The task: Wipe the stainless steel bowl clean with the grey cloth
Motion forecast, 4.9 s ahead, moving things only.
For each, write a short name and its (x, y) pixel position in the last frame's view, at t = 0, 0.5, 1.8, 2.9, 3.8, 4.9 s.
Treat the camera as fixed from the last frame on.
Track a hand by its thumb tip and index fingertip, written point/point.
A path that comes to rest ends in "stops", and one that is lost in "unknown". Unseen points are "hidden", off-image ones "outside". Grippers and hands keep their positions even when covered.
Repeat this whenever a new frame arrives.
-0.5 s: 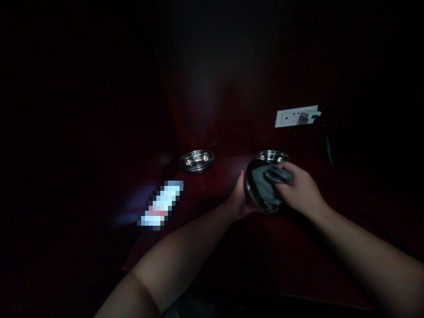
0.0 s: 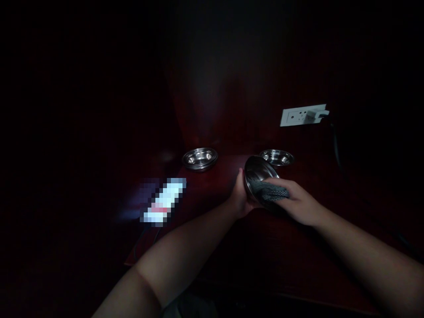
stainless steel bowl: (262, 181) (267, 182) hidden hidden (267, 184) (272, 191)
grey cloth: (270, 191) (262, 180) (271, 183) (266, 192) (269, 193) (277, 198)
right hand: (266, 197)/(257, 193) (265, 192)/(254, 170) (267, 202)/(254, 185) (267, 198)/(252, 194) (262, 200)/(252, 185) (265, 210)/(262, 205)

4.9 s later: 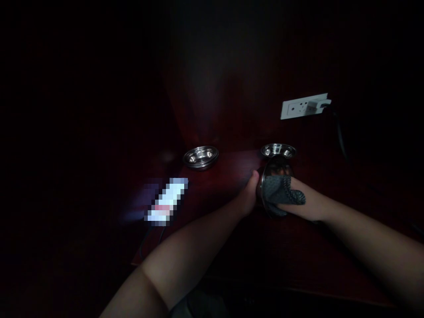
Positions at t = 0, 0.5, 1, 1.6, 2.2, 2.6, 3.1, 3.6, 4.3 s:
grey cloth: (281, 192) (280, 182) (274, 186) (279, 185) (274, 185) (279, 195) (282, 184) (273, 180) (278, 197)
right hand: (269, 204)/(265, 200) (274, 183)/(267, 176) (271, 194)/(267, 193) (270, 188)/(266, 181) (273, 192)/(267, 190) (270, 206)/(268, 201) (267, 199)/(267, 181) (276, 186)/(266, 173) (273, 202)/(267, 196)

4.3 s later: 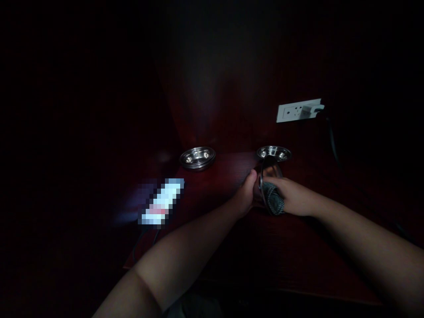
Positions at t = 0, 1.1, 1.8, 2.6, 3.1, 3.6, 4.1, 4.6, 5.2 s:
stainless steel bowl: (268, 184) (271, 185) (269, 181) (271, 183) (272, 184) (269, 184) (266, 179) stops
grey cloth: (273, 198) (277, 193) (278, 179) (278, 204) (280, 203) (273, 186) (272, 177) (274, 173) (278, 168)
left hand: (252, 170)/(274, 178) (254, 171)/(274, 181) (248, 169)/(272, 176) (251, 169)/(274, 182) (254, 170)/(273, 183) (251, 169)/(273, 178) (245, 167)/(266, 172) (240, 167)/(262, 169) (241, 168)/(263, 170)
right hand: (268, 203)/(262, 197) (263, 202)/(266, 198) (278, 179)/(271, 176) (267, 207)/(266, 204) (265, 206)/(265, 197) (272, 190)/(260, 171) (286, 182)/(264, 167) unknown

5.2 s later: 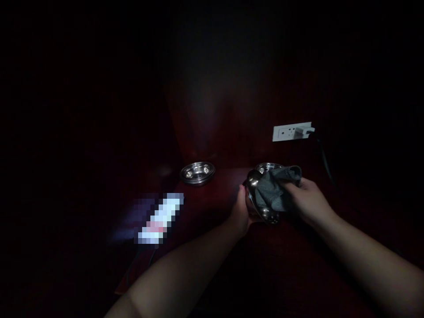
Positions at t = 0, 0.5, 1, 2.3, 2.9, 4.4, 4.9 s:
grey cloth: (276, 187) (267, 198) hidden (270, 198) (286, 190) (269, 201) (275, 203)
left hand: (240, 185)/(262, 187) (241, 186)/(264, 189) (241, 185)/(263, 187) (240, 186)/(265, 190) (240, 186)/(264, 188) (241, 184)/(272, 194) (242, 185)/(270, 192)
right hand: (276, 183)/(275, 183) (262, 201)/(257, 199) unknown

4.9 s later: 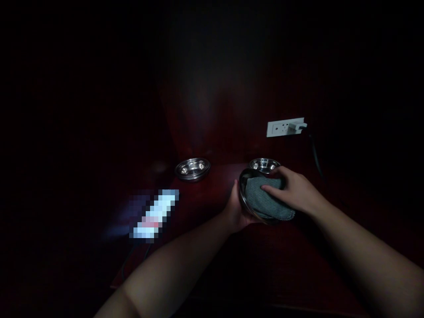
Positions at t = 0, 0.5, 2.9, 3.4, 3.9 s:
grey cloth: (267, 197) (273, 182) (266, 205) (271, 214) (271, 186)
left hand: (236, 181)/(263, 187) (236, 180)/(256, 182) (246, 183)/(254, 182) (246, 184)/(260, 187) (248, 184)/(258, 186)
right hand: (264, 186)/(269, 175) (281, 178)/(288, 184) (259, 206)/(253, 205) (254, 207)/(249, 203) (269, 181)/(266, 175)

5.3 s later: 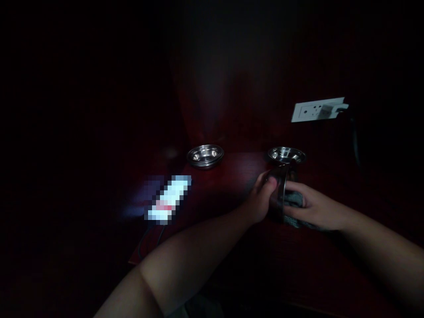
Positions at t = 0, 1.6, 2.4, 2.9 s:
grey cloth: (294, 204) (290, 179) (297, 200) (293, 187)
right hand: (277, 210)/(269, 200) (289, 188)/(278, 180) (280, 205)/(276, 192) (285, 190)/(285, 186)

